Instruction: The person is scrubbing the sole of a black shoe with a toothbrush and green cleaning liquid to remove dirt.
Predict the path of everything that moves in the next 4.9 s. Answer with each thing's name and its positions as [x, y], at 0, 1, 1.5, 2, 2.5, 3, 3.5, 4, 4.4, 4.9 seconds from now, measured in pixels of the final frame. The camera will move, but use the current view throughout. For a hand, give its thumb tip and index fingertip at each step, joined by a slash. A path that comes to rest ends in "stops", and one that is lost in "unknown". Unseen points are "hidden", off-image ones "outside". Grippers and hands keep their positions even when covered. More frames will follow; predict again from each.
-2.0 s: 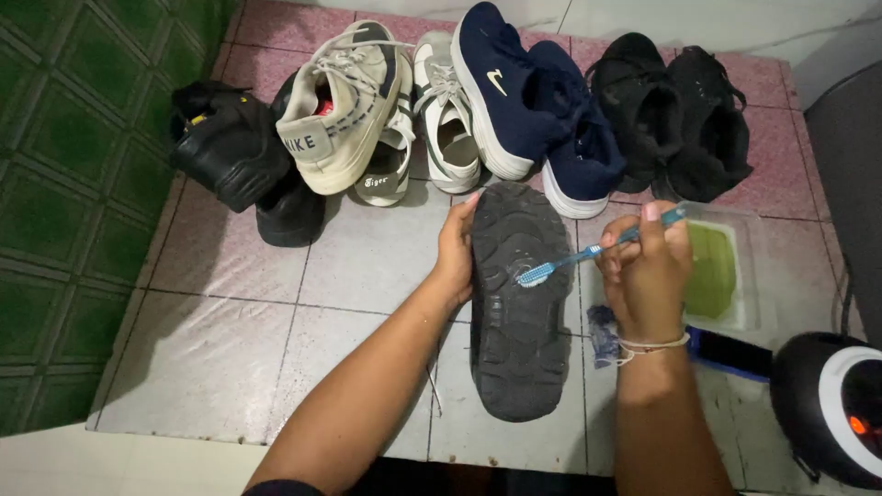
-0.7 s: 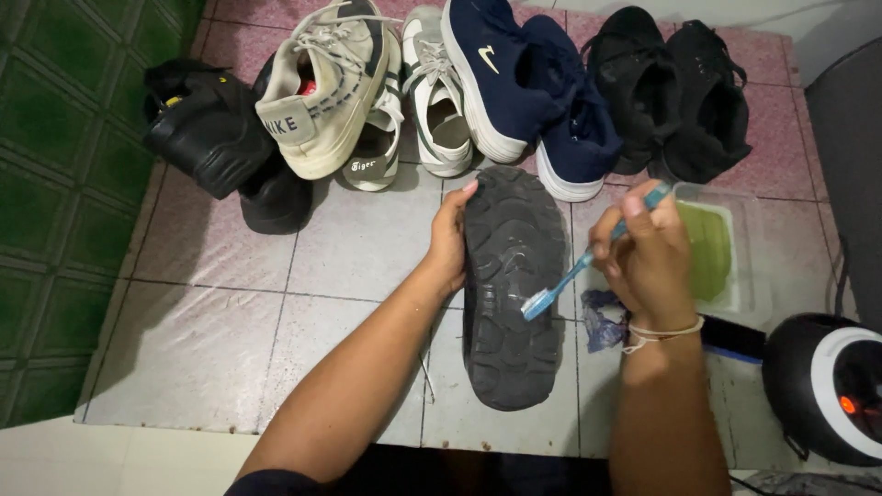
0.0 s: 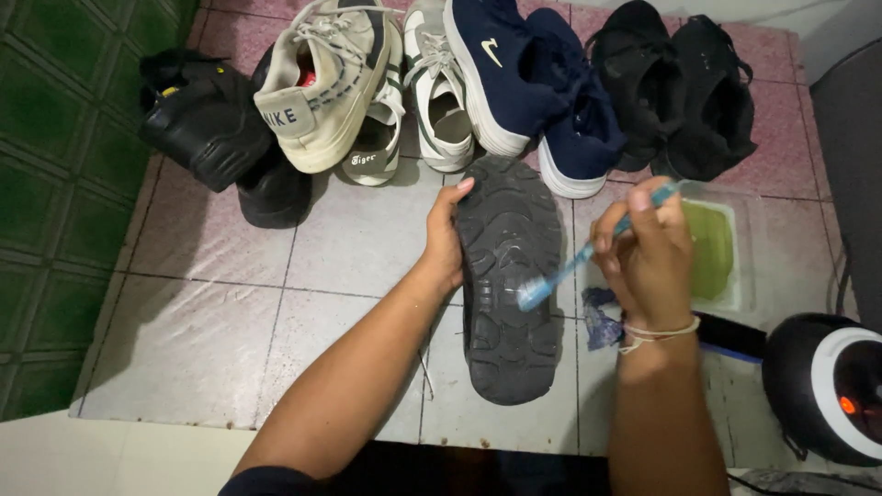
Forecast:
left hand: [466, 181]/[497, 185] [468, 180]/[500, 186] [467, 181]/[497, 187] [472, 181]/[502, 188] [475, 187]/[502, 186] [479, 188]/[497, 177] [482, 185]/[493, 171] [480, 183]/[497, 171] [489, 195]/[496, 168] [476, 193]/[485, 169]
right hand: [643, 189]/[640, 191] [629, 192]/[630, 195] [651, 192]/[650, 192] [642, 194]/[601, 237] [636, 193]/[617, 199] [651, 199]/[633, 230] [644, 199]/[616, 200] [626, 201]/[619, 193] [623, 205]/[613, 184] [630, 200]/[639, 186]

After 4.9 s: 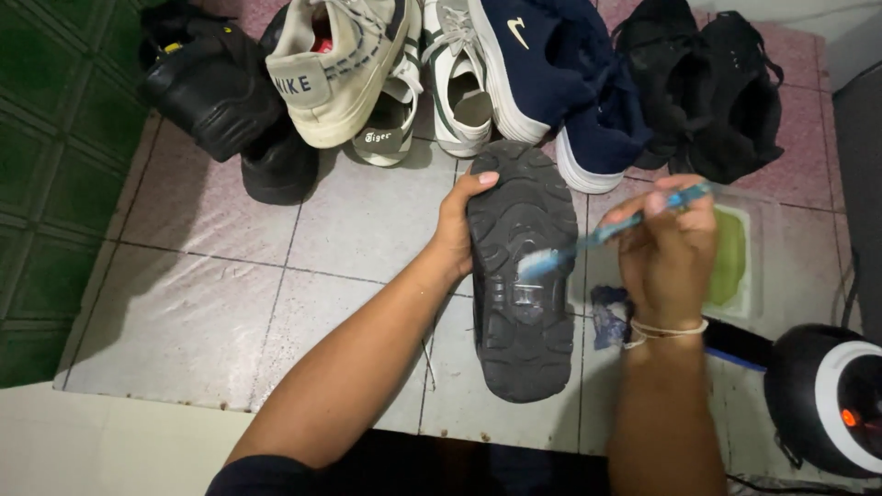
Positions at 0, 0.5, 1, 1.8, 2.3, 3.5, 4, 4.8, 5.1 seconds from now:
blue toothbrush: [612, 230] [624, 238] [604, 249] [599, 255] [614, 245] [597, 236] [638, 231] [659, 222] [657, 217]
left hand: [494, 177]/[503, 153] [492, 174]/[500, 152] [493, 176]/[501, 157] [494, 175]/[503, 157] [494, 174]/[500, 156] [490, 172]/[509, 172] stops
right hand: [661, 194]/[669, 180] [671, 195]/[680, 190] [637, 207]/[653, 199] [627, 209]/[636, 197] [641, 201]/[655, 198] [621, 205]/[638, 198] [673, 193]/[695, 195] [699, 188]/[717, 196] [701, 184]/[718, 193]

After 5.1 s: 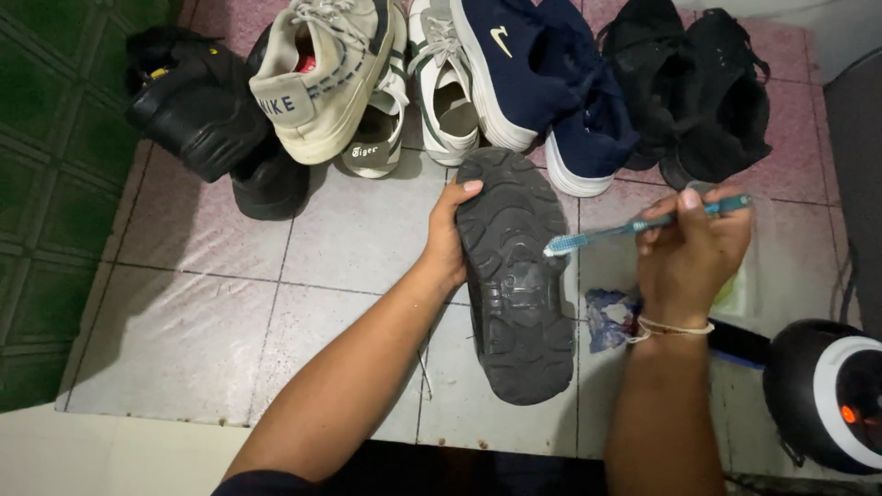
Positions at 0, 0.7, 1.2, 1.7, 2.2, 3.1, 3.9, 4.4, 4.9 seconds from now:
black shoe with treaded sole: [515, 276] [515, 277] [518, 276] [518, 277] [515, 277] [509, 273] [484, 274] stops
blue toothbrush: [645, 226] [593, 244] [573, 256] [582, 257] [620, 252] [627, 245] [600, 253] [602, 259] [609, 258]
left hand: [475, 185]/[501, 182] [481, 184]/[488, 161] [483, 183]/[489, 159] [483, 181]/[489, 157] [478, 186]/[499, 181] [467, 180]/[496, 176] [439, 186]/[499, 164] [441, 187]/[492, 169] [439, 190]/[473, 169]
right hand: [687, 192]/[704, 201] [625, 205]/[649, 207] [601, 216]/[621, 214] [614, 216]/[634, 213] [643, 210]/[664, 214] [660, 203]/[675, 201] [638, 211]/[650, 205] [636, 213]/[647, 207] [639, 212]/[655, 209]

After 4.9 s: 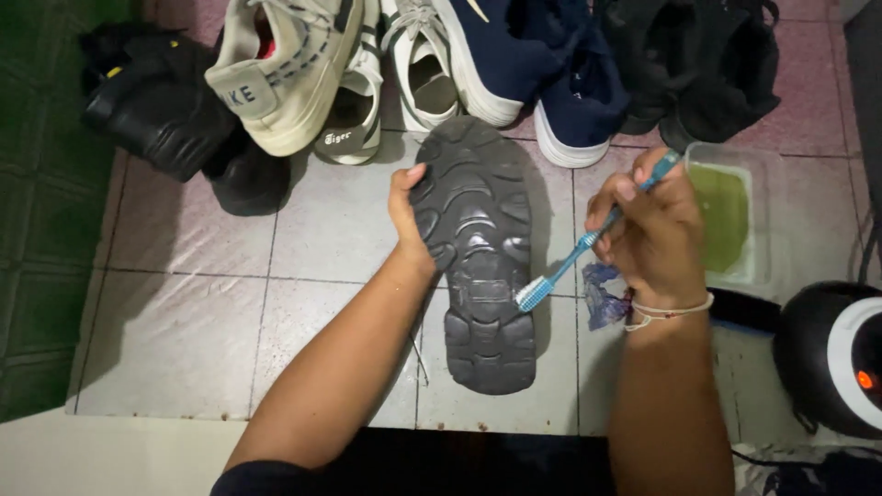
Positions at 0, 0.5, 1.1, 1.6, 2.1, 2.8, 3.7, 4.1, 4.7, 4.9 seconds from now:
black shoe with treaded sole: [477, 255] [495, 248] stops
blue toothbrush: [597, 233] [585, 229] [572, 228] [590, 212] [593, 209] [568, 223] [552, 236] [585, 221] [591, 226] [603, 226]
left hand: [420, 171]/[457, 146] [434, 163]/[474, 152] [443, 162]/[472, 145] [440, 162]/[474, 153] [447, 162]/[466, 138] [446, 160]/[473, 142] [451, 160]/[471, 141] [446, 162]/[469, 156] [444, 164]/[467, 148] [444, 164]/[467, 148]
right hand: [626, 182]/[645, 177] [603, 180]/[626, 184] [593, 187]/[619, 185] [616, 175]/[650, 178] [627, 166]/[654, 176] [584, 180]/[611, 185] [560, 195]/[588, 195] [609, 181]/[641, 186] [609, 186]/[637, 186] [622, 180]/[654, 184]

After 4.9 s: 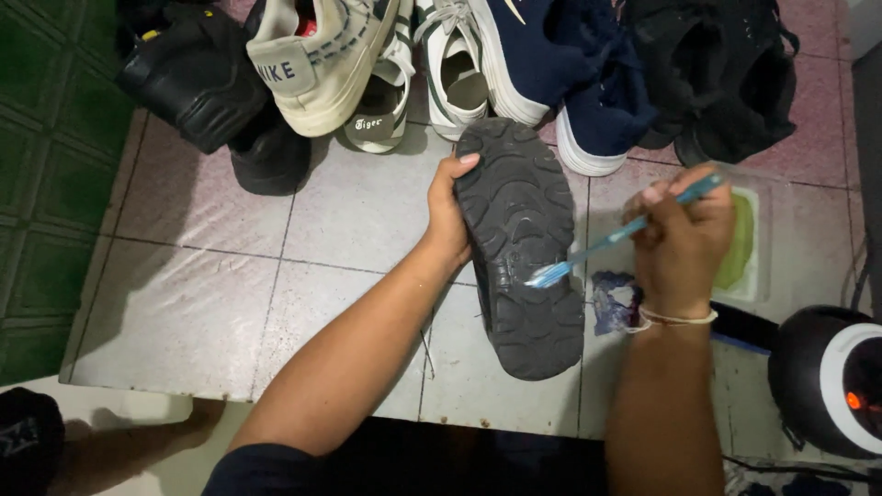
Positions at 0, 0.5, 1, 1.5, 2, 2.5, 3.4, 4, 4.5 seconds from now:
blue toothbrush: [623, 231] [601, 242] [613, 243] [633, 235] [613, 239] [587, 243] [582, 266] [582, 279] [637, 254]
left hand: [470, 160]/[492, 146] [473, 159]/[489, 138] [473, 159]/[488, 144] [471, 161]/[488, 143] [474, 157]/[489, 133] [472, 156]/[488, 137] [473, 156]/[484, 134] [471, 160]/[483, 133] [452, 159]/[471, 131]
right hand: [645, 189]/[677, 194] [613, 196]/[637, 200] [625, 194]/[646, 196] [652, 186]/[678, 198] [638, 187]/[661, 191] [606, 199]/[627, 202] [599, 217]/[612, 212] [582, 245]/[613, 234] [650, 207]/[676, 217]

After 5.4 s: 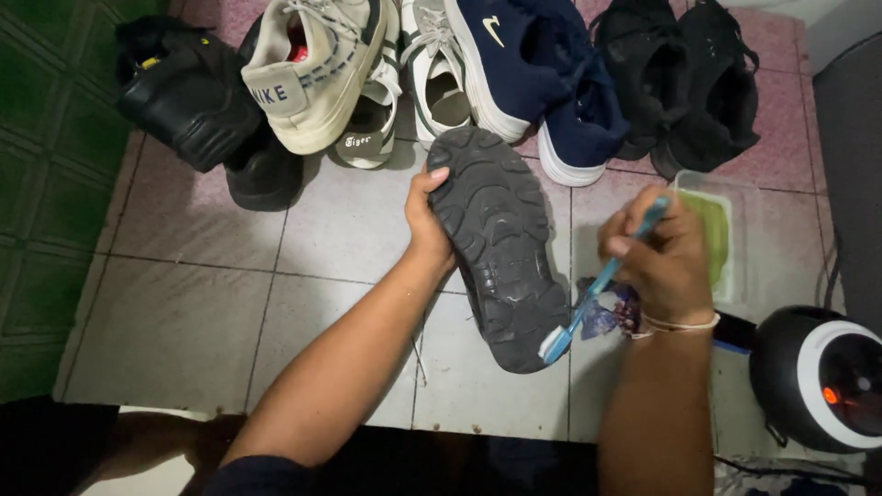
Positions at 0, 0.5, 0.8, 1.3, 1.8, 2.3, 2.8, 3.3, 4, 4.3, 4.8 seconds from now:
blue toothbrush: [605, 280] [582, 279] [570, 285] [585, 286] [589, 272] [592, 269] [613, 256] [618, 263] [583, 270] stops
left hand: [443, 173]/[453, 144] [445, 173]/[457, 147] [446, 171]/[460, 147] [446, 168]/[461, 143] [447, 171]/[462, 149] [446, 170]/[467, 151] [444, 166]/[471, 154] stops
right hand: [595, 242]/[618, 233] [587, 235]/[607, 231] [570, 247]/[590, 239] [582, 253]/[609, 242] [598, 227]/[608, 220] [605, 223]/[613, 212] [633, 206]/[643, 196] [634, 219]/[645, 205] [598, 224]/[612, 211] [593, 229]/[609, 222] [584, 229]/[604, 226]

